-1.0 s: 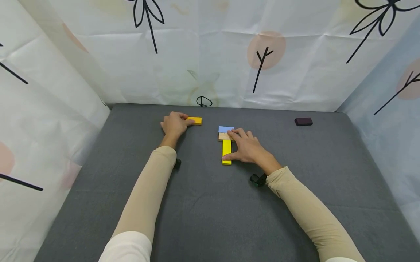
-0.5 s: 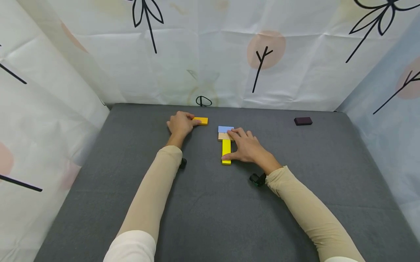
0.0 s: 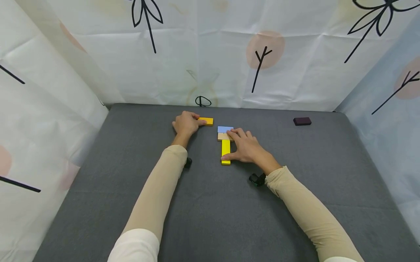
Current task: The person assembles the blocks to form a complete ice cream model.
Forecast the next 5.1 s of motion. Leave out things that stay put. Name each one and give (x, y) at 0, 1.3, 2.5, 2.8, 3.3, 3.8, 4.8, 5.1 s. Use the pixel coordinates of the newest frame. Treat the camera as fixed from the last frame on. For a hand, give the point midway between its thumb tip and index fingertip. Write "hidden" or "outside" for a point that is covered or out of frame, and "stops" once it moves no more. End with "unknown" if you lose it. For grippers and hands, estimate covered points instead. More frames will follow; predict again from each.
short orange-yellow block: (206, 122) (214, 123) (222, 123) (224, 123) stops
left hand: (201, 119) (210, 121) (216, 121) (218, 121) stops
right hand: (223, 144) (223, 144) (223, 144) (223, 144) (223, 144) (223, 144) (235, 136) (248, 128)

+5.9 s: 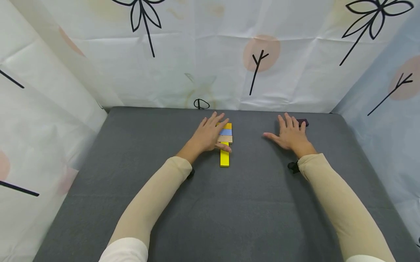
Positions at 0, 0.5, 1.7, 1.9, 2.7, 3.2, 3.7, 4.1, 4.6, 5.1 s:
dark purple-brown block: (301, 122) (301, 122) (299, 123) (298, 123) (292, 126) (285, 125) (275, 125) (269, 126) (259, 125) (251, 124)
left hand: (230, 134) (232, 146) (232, 147) unknown
right hand: (272, 124) (290, 121) (305, 120) (304, 120) (298, 122) (290, 122) (280, 122) (274, 122) (264, 122) (255, 121)

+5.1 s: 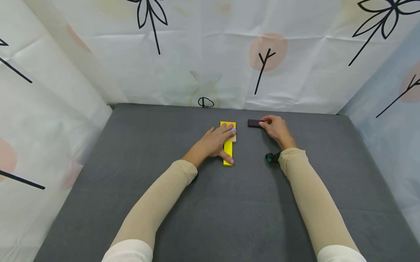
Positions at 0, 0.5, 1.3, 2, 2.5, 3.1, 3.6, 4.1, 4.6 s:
dark purple-brown block: (255, 124) (250, 122) (243, 121) (242, 120) (238, 120) (233, 119) (229, 118) stops
right hand: (260, 121) (255, 120) (248, 118) (246, 117) (242, 118) (238, 118) (234, 117) stops

